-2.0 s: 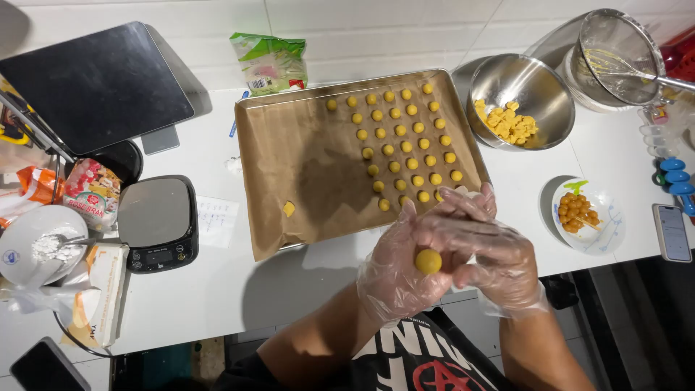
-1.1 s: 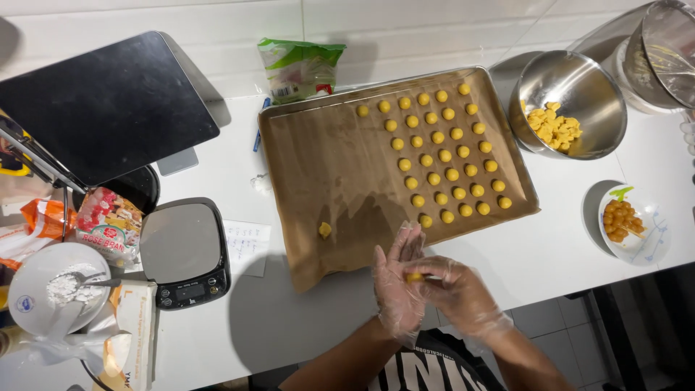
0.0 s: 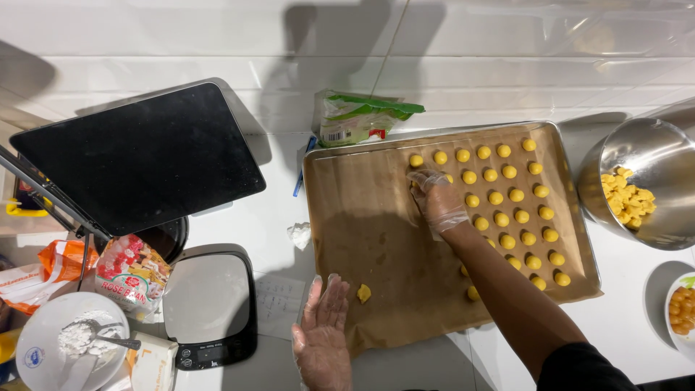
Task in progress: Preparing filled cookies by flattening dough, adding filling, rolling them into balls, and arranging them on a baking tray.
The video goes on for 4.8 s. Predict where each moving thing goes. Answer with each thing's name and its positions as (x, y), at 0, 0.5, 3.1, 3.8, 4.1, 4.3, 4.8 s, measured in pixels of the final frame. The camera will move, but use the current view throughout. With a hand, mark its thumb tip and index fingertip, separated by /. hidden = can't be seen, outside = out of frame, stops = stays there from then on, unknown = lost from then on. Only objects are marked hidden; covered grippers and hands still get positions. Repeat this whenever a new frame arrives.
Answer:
left hand: (292, 325)/(319, 283) (293, 327)/(319, 283) outside outside outside outside outside
right hand: (414, 186)/(406, 173) (421, 188)/(415, 168) (652, 210)/(646, 197) outside outside outside outside

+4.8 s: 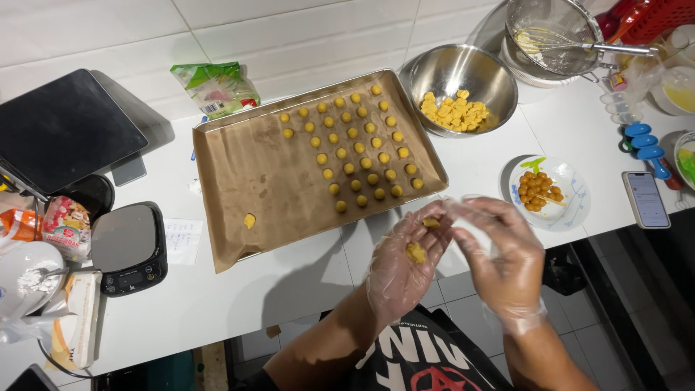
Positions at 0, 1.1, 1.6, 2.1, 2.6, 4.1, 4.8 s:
yellow dough portion: (416, 253) (408, 246) (405, 231) (407, 238) (417, 229) (389, 259) (391, 260)
small yellow dough scrap: (431, 223) (424, 211) (418, 207) (424, 207) (431, 201) (387, 228) (388, 228)
wooden toothpick: hidden hidden hidden (556, 196) (556, 196) (537, 206) (537, 203)
left hand: (411, 216)/(435, 205) (399, 203)/(436, 191) (397, 198)/(431, 187) (401, 196)/(437, 185) (399, 191)/(438, 182) (361, 231)/(387, 208) (363, 233)/(388, 209)
right hand: (451, 226)/(453, 211) (412, 239)/(406, 221) (404, 232)/(397, 213) (412, 231)/(403, 209) (474, 233)/(466, 201) (563, 216)/(560, 210) (560, 208)/(557, 204)

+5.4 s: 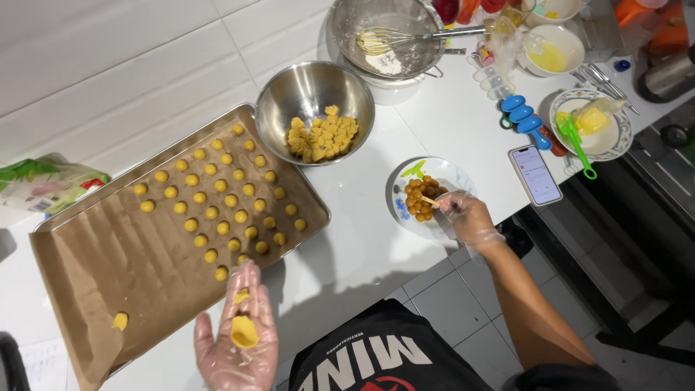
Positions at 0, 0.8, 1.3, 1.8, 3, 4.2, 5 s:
yellow dough portion: (243, 331) (286, 302) (284, 305) (292, 306) (216, 363) outside outside
small yellow dough scrap: (241, 295) (289, 263) (288, 264) (297, 267) (231, 355) outside hidden
wooden toothpick: (429, 200) (312, 293) (397, 226) (440, 192) hidden hidden hidden
orange-brown filling ball: hidden (294, 296) (292, 302) (293, 306) (217, 363) hidden hidden
left hand: (204, 311)/(239, 272) (247, 271)/(296, 231) (245, 275)/(295, 233) (256, 276)/(299, 242) (182, 326)/(232, 299) (111, 363)/(160, 334) outside/(151, 329)
right hand: (438, 210)/(434, 209) (348, 290)/(320, 281) (351, 296)/(300, 296) (444, 195)/(439, 188) (229, 349)/(224, 332) outside outside

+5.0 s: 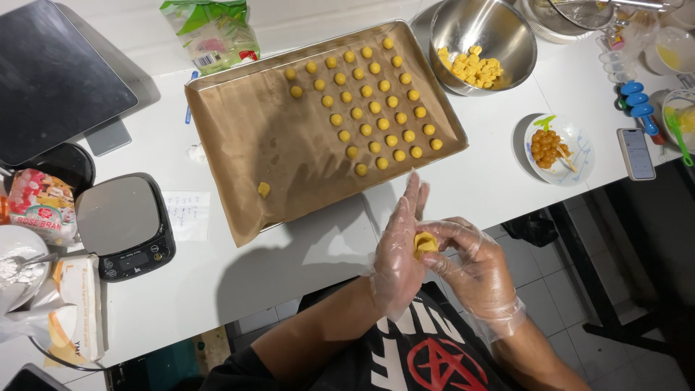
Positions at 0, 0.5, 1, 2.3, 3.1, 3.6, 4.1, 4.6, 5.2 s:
yellow dough portion: (425, 243) (442, 227) (425, 220) (429, 224) (427, 223) (434, 220) (447, 237) (439, 229) (443, 239)
left hand: (399, 209)/(414, 175) (422, 215)/(423, 206) (427, 224)/(419, 206) (423, 226)/(420, 205) (425, 220)/(421, 209) (431, 229)/(428, 209) (444, 229)/(455, 230) (437, 234)/(440, 221) (433, 236)/(440, 224)
right hand: (420, 258)/(421, 228) (433, 231)/(436, 211) (426, 226)/(432, 205) (435, 223)/(437, 208) (427, 237)/(433, 216) (426, 231)/(435, 216) (450, 234)/(449, 221) (446, 235)/(442, 214) (450, 241)/(445, 227)

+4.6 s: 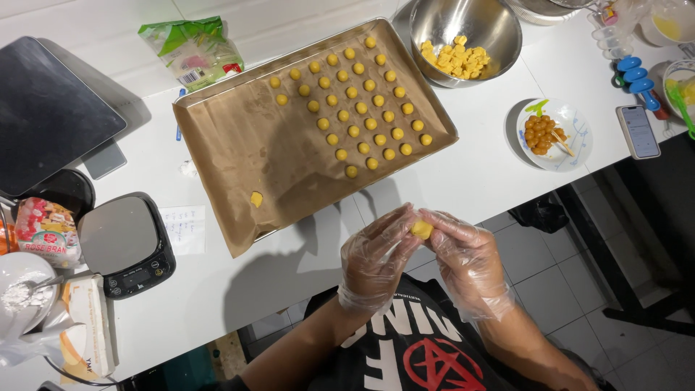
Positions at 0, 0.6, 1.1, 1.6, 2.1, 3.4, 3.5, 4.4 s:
yellow dough portion: (421, 229) (427, 239) (396, 256) (397, 264) hidden hidden hidden hidden
left hand: (418, 235)/(420, 222) (415, 236)/(421, 224) (378, 210)/(414, 185) (377, 203)/(417, 176) (357, 231)/(415, 183) (397, 282)/(352, 190) (394, 264)/(373, 195) (343, 188)/(427, 169)
right hand: (430, 234)/(425, 213) (437, 239)/(431, 226) (391, 259)/(391, 251) (385, 265)/(387, 253) (408, 292)/(387, 205) (380, 315)/(371, 203) (400, 306)/(433, 188) (395, 283)/(381, 175)

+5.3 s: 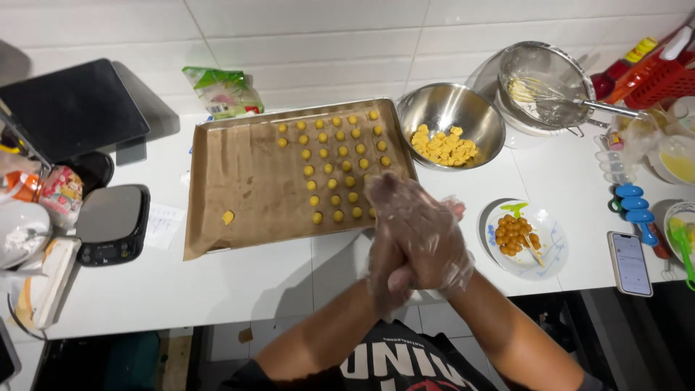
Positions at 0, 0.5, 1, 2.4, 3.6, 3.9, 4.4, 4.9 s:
yellow dough portion: hidden hidden (240, 211) (251, 240) (250, 252) (249, 255) hidden hidden
left hand: (366, 191)/(437, 190) (306, 205)/(353, 170) (230, 181)/(270, 183) (227, 192)/(276, 193) (187, 253)/(245, 249) (216, 248)/(264, 205) (182, 202)/(234, 188) (170, 210)/(225, 226)
right hand: (411, 289)/(400, 194) (350, 277)/(341, 234) (241, 256)/(226, 171) (257, 257)/(244, 221) (226, 306)/(220, 204) (228, 300)/(238, 200) (224, 281)/(224, 218) (205, 324)/(191, 227)

